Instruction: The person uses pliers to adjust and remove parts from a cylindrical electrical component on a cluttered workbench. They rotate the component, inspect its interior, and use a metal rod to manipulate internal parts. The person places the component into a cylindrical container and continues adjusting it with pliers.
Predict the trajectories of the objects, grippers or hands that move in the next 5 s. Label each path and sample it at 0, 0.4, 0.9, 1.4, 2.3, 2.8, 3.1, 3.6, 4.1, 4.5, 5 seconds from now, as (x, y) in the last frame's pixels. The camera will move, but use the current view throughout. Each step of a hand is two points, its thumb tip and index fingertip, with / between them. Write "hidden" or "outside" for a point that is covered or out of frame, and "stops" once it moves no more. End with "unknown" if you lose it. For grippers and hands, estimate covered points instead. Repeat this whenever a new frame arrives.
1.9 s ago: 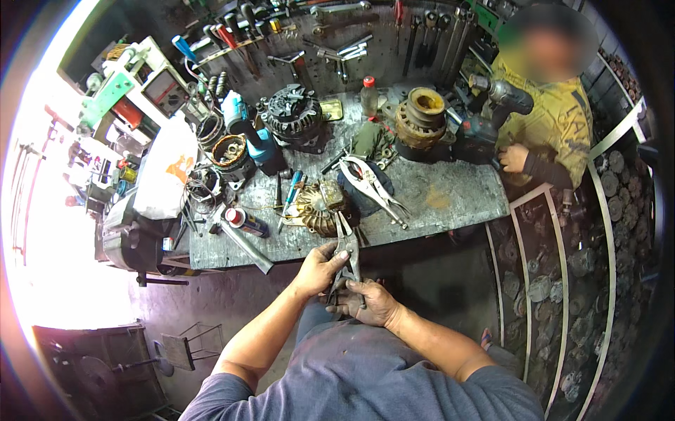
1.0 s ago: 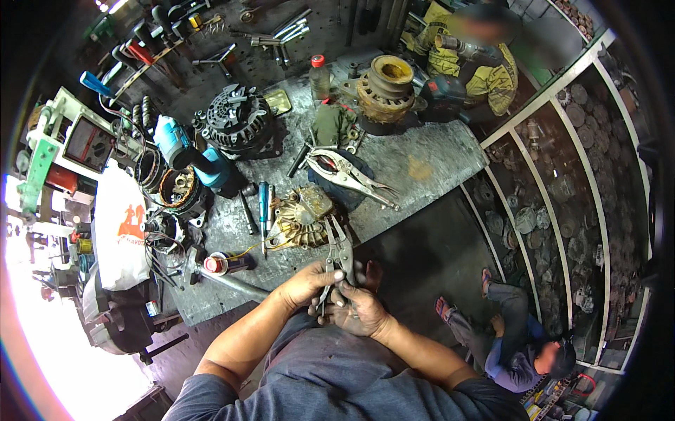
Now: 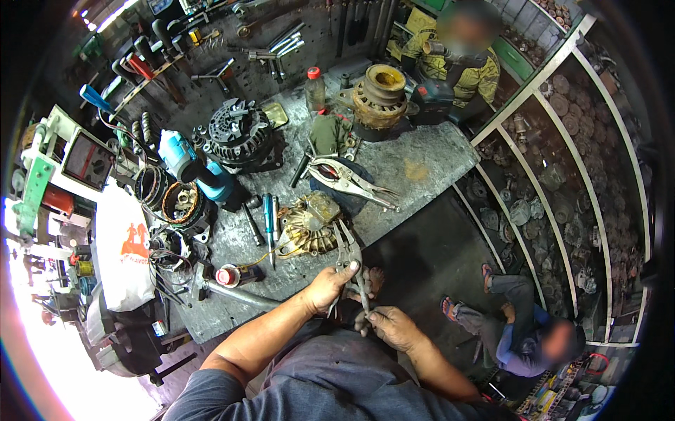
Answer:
left hand: (356, 262)/(366, 276) (352, 258)/(365, 279) (352, 256)/(365, 275) (355, 264)/(361, 276) (361, 271)/(354, 278) (321, 245)/(270, 203) stops
right hand: (364, 314)/(360, 323) (359, 313)/(360, 319) (362, 302)/(338, 307) (359, 283)/(328, 300) (338, 287)/(331, 296) (343, 270)/(325, 282) (341, 270)/(325, 284) (342, 269)/(326, 284) (343, 267)/(330, 284) (349, 266)/(339, 287) (355, 267)/(346, 283)

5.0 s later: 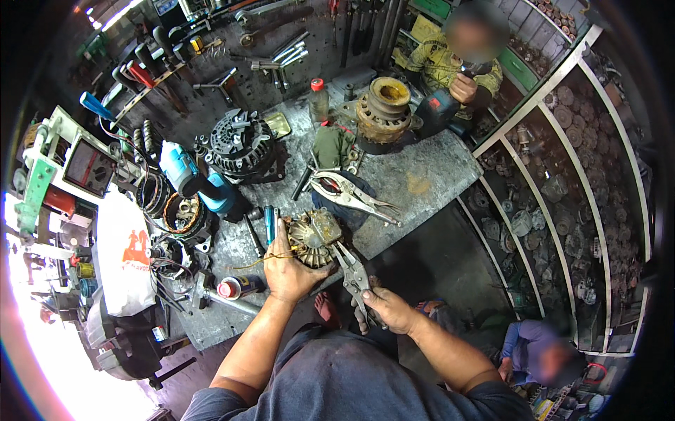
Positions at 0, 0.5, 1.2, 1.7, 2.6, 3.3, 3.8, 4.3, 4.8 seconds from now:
dark long-nose locking pliers: (355, 279) (357, 283) (367, 286) (349, 279) (342, 279) (341, 277) (345, 275) (357, 293) (382, 291)
left hand: (325, 264)/(279, 218) (331, 260)/(278, 223) (336, 310)/(333, 301) (353, 277)/(360, 276) (345, 285)/(350, 288) (351, 294)/(356, 294) (363, 286)/(357, 292) (369, 305)/(373, 309) (355, 308)/(348, 285)
right hand: (363, 290)/(353, 304) (346, 309)/(342, 311) (366, 325)/(349, 304) (353, 307)/(329, 306) (339, 302)/(321, 312) (332, 309)/(319, 314) (339, 297)/(333, 313) (353, 323)/(346, 323) (373, 319)/(366, 314)

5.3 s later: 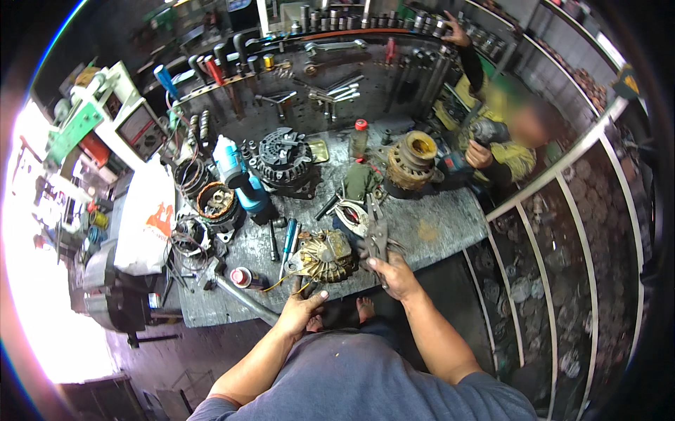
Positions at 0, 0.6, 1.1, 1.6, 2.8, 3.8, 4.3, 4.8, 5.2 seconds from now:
dark long-nose locking pliers: (377, 237) (361, 267) (397, 263) (372, 290) (350, 301) (349, 302) (349, 301) (345, 304) (339, 305)
left hand: (326, 291)/(306, 273) (306, 245)/(294, 241) (344, 286)/(296, 270) (332, 295)/(284, 260) (357, 301)/(371, 303) (363, 301)/(371, 310) (368, 301)/(370, 310) (326, 297)/(295, 288) (310, 258)/(298, 242)
right hand: (369, 260)/(361, 251) (372, 291)/(363, 294) (404, 282)/(401, 284) (394, 312)/(376, 312) (360, 326)/(345, 334) (363, 325)/(346, 339) (361, 324)/(355, 336) (351, 306)/(340, 321) (344, 308)/(334, 328)

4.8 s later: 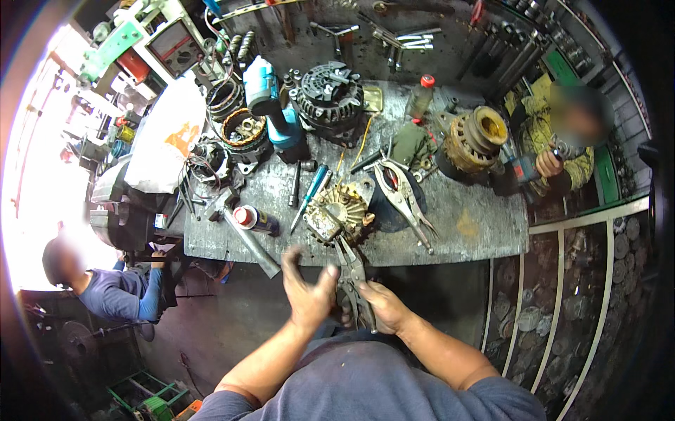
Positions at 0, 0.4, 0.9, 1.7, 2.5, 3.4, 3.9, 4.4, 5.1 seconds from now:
dark long-nose locking pliers: (353, 277) (349, 274) (348, 273) (353, 273) (359, 268) (353, 271) (368, 265) (426, 256) (466, 237)
left hand: (334, 265)/(302, 244) (330, 214)/(323, 193) (330, 216)/(322, 193) (330, 215)/(323, 193) (330, 214)/(325, 192) (325, 213)/(328, 212) (325, 215)/(327, 215) (349, 246)/(310, 197) (341, 222)/(315, 185)
right hand: (359, 281)/(342, 294) (350, 282)/(333, 299) (348, 284)/(333, 303) (350, 282)/(339, 305) (359, 275)/(354, 301) (355, 283)/(347, 305) (368, 275)/(371, 298) (431, 275)/(436, 254) (431, 244)/(444, 216)

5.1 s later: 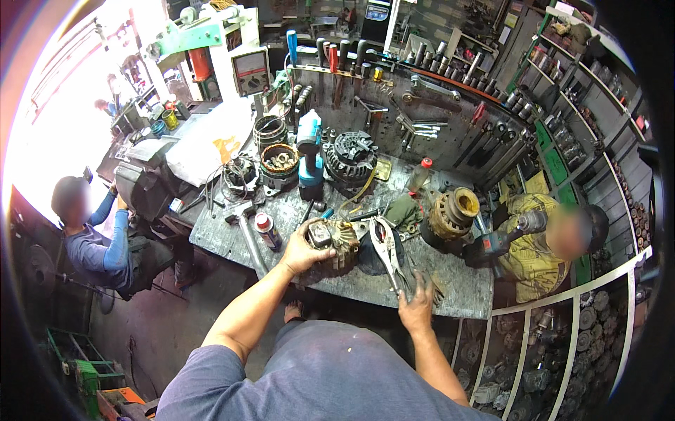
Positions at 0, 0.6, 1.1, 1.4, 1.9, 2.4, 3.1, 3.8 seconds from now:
brass-colored finned alternator housing with stator: (331, 243) (373, 270) (372, 287) (373, 284) (371, 288) stops
left hand: (334, 254)/(320, 221) (353, 243)/(388, 257) (359, 278)/(384, 291) (357, 274)/(384, 290) (352, 270)/(383, 290) stops
right hand: (401, 293)/(417, 271) (376, 290)/(408, 244) (367, 307)/(408, 263) (369, 301)/(408, 265) (370, 307)/(406, 269) (366, 313)/(405, 274) (371, 309)/(406, 271) (374, 308)/(408, 268)

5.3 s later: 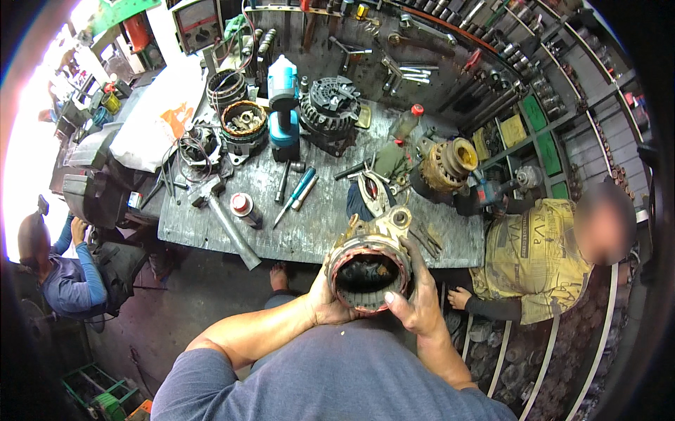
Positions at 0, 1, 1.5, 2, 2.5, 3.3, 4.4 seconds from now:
brass-colored finned alternator housing with stator: (369, 270) (368, 264) (377, 264) (381, 270) (365, 269) (365, 267) (348, 245)
left hand: (335, 243)/(379, 255) (349, 247)/(384, 261) (353, 247)/(389, 261) (356, 243)/(390, 255) (349, 249)/(378, 261) (345, 247)/(378, 257) (304, 240)/(356, 239)
right hand: (385, 296)/(403, 239) (381, 296)/(405, 237) (397, 292)/(412, 239) (402, 299)/(414, 240) (376, 302)/(406, 244) (379, 300)/(405, 241) (339, 282)/(340, 268)

